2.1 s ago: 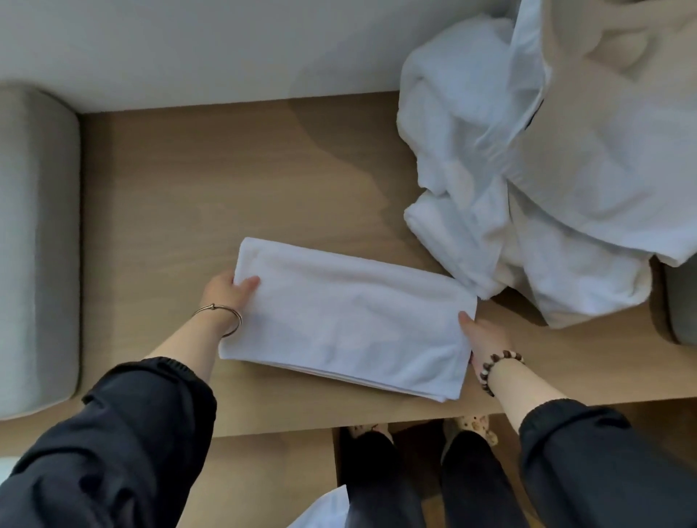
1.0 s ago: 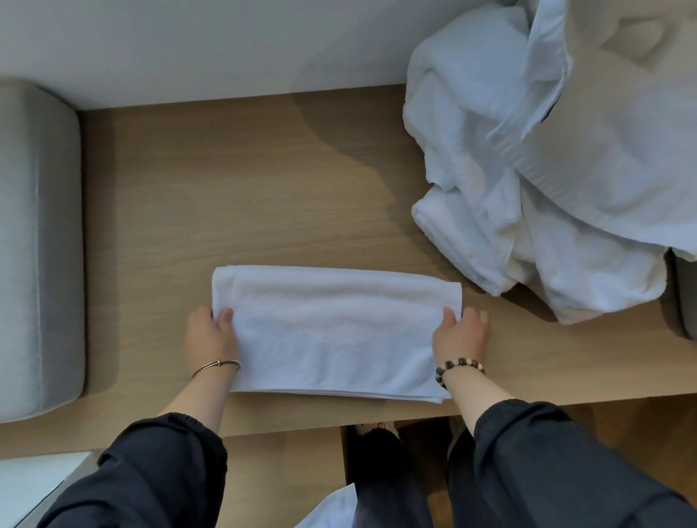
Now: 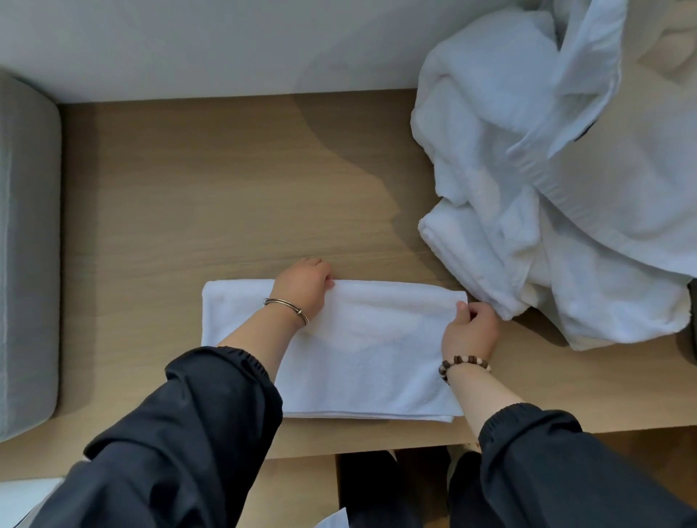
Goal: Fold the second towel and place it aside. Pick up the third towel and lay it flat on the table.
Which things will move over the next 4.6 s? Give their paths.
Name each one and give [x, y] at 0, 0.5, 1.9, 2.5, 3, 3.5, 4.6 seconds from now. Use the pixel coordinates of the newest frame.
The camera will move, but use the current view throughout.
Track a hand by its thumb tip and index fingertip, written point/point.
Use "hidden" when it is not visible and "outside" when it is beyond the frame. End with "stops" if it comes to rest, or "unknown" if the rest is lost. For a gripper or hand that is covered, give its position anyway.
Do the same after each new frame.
folded white towel: [335, 349] [400, 359] [400, 359] hidden hidden hidden hidden
white towel with a corner label: [626, 163] [626, 163] outside hidden hidden hidden hidden
left hand: [325, 272]/[325, 272] [372, 281]/[364, 260] unknown
right hand: [466, 302]/[461, 308] [468, 304]/[473, 315] unknown

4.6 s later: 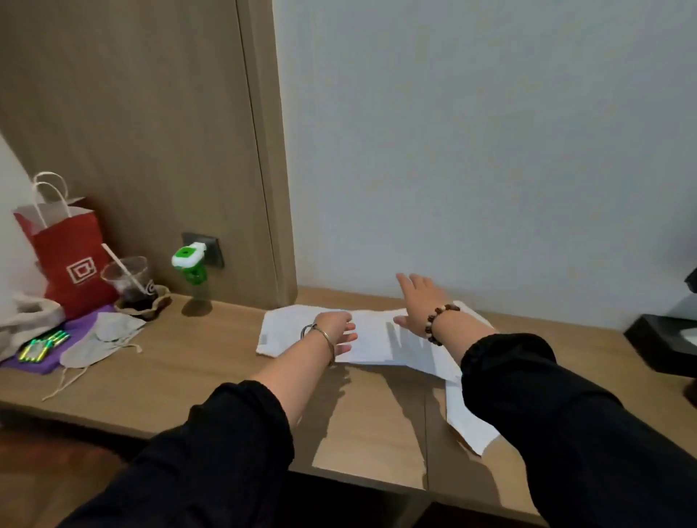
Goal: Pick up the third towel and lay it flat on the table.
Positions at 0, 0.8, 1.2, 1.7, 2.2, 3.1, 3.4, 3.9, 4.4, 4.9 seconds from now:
white towel with a corner label: [381, 337] [417, 331] [398, 344] [396, 351] [400, 404] [397, 396] [399, 398] [406, 413] [410, 418] [402, 409]
left hand: [348, 318]/[356, 320] [417, 383]/[398, 353] [397, 382]/[388, 362] [389, 376]/[386, 365] [386, 421]/[383, 404] [380, 411]/[382, 400] [394, 417]/[388, 397] [403, 418]/[384, 389] [427, 435]/[414, 397] [418, 426]/[404, 390]
right hand: [392, 314]/[399, 269] [460, 388]/[440, 346] [453, 389]/[420, 357] [431, 383]/[406, 353] [449, 423]/[417, 396] [456, 409]/[455, 352] [465, 401]/[473, 391] [444, 396]/[443, 386] [440, 395]/[448, 397] [489, 338]/[485, 331]

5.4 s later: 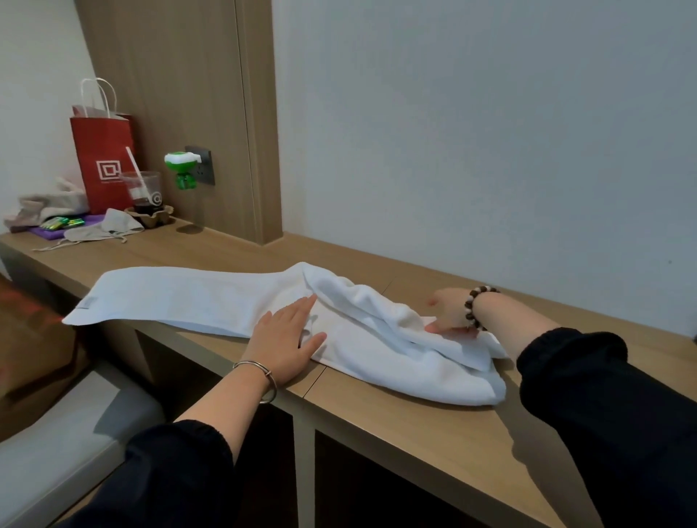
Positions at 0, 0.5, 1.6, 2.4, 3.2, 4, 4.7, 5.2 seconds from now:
white towel with a corner label: [307, 307] [313, 306] [321, 312] [318, 309] [328, 324] [336, 316] [341, 313] [349, 325]
left hand: [324, 329]/[313, 292] [320, 331]/[320, 311] [439, 435]/[430, 379] [340, 323]/[344, 319] [380, 345]/[406, 302] [385, 344]/[395, 298] [376, 331]/[379, 313] [327, 343]/[341, 321]
right hand: [425, 329]/[433, 311] [485, 255]/[485, 249] [447, 307]/[453, 318] [518, 266]/[509, 257] [423, 377]/[422, 378] [469, 278]/[481, 292] [419, 351]/[439, 332] [467, 347]/[470, 295]

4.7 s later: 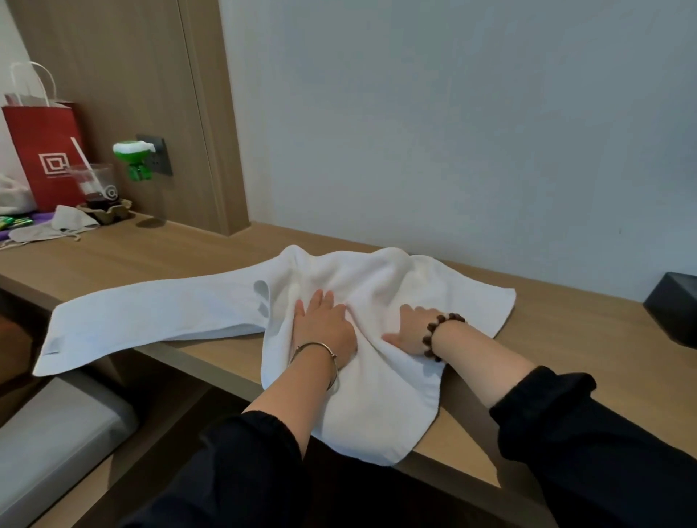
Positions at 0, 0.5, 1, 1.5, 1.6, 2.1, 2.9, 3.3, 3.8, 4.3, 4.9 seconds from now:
white towel with a corner label: [305, 299] [311, 310] [306, 307] [321, 309] [329, 316] [322, 323] [325, 293] [332, 314] [338, 336] stops
left hand: [340, 314]/[344, 297] [288, 330]/[300, 306] [229, 321]/[224, 318] [186, 298]/[189, 303] [198, 301]/[203, 306] [233, 293]/[239, 309] [216, 334]/[217, 326] [224, 303]/[229, 287] [222, 295]/[209, 302] [220, 305]/[208, 294] [237, 287]/[266, 280]
right hand: [383, 331]/[405, 312] [431, 324]/[433, 274] [337, 326]/[340, 308] [420, 325]/[419, 314] [427, 318]/[424, 327] [332, 277]/[338, 265] [351, 312]/[360, 299] [347, 283]/[360, 298] [352, 290]/[357, 289] [353, 279]/[354, 275] [342, 259]/[351, 258]

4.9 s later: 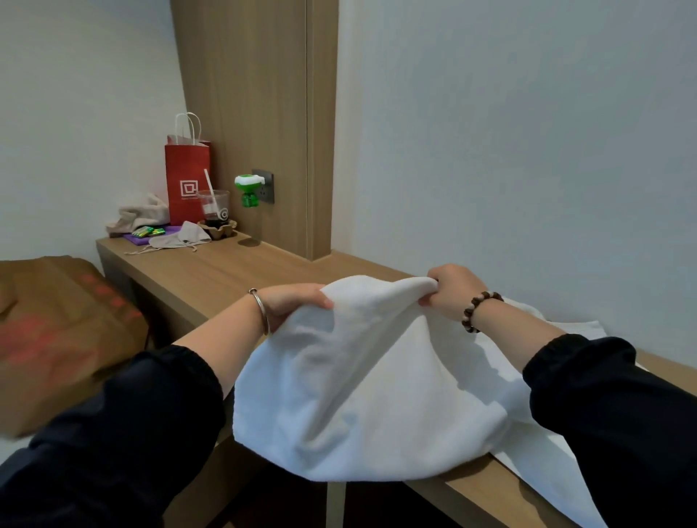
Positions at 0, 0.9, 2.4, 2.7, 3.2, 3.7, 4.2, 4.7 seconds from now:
white towel with a corner label: [419, 381] [409, 384] [418, 371] [437, 417] [447, 425] [439, 427] [433, 411] [430, 397]
left hand: [337, 315]/[356, 310] [276, 294]/[274, 304] [382, 365]/[382, 362] [404, 351]/[404, 348] [458, 372]/[449, 344] [460, 372]/[452, 345] [432, 355]/[427, 352] [412, 342]/[399, 319]
right hand: [424, 299]/[434, 299] [448, 313]/[467, 318] [462, 364]/[458, 370] [477, 386]/[461, 407] [530, 365]/[534, 350] [612, 374]/[629, 372] [487, 360]/[501, 344] [502, 353]/[513, 336]

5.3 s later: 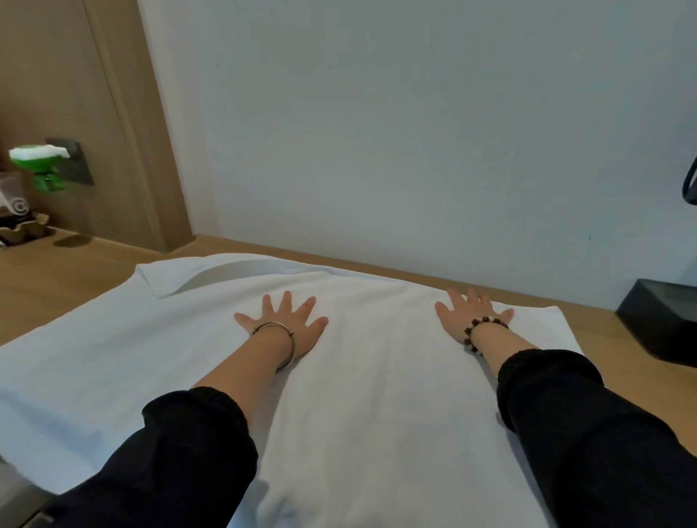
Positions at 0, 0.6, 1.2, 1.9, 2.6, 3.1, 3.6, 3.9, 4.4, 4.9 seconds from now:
white towel with a corner label: [321, 392] [321, 392] [268, 348] [263, 333] [263, 333] [277, 364] [277, 376] [344, 410] [399, 425] [389, 414]
left hand: [326, 317]/[311, 294] [283, 305]/[290, 299] [188, 250]/[189, 248] [235, 253]/[224, 245] [150, 327]/[151, 310] outside/[19, 430] outside [283, 294]/[270, 300] [359, 451]/[353, 401] [320, 380]/[311, 379]
right hand: [439, 302]/[452, 288] [337, 289]/[348, 275] [266, 296]/[275, 277] [265, 293]/[272, 274] [246, 318]/[259, 301] [159, 366]/[182, 334] [198, 338]/[206, 323] [379, 264]/[372, 268] [395, 361]/[399, 328] [381, 337]/[399, 344]

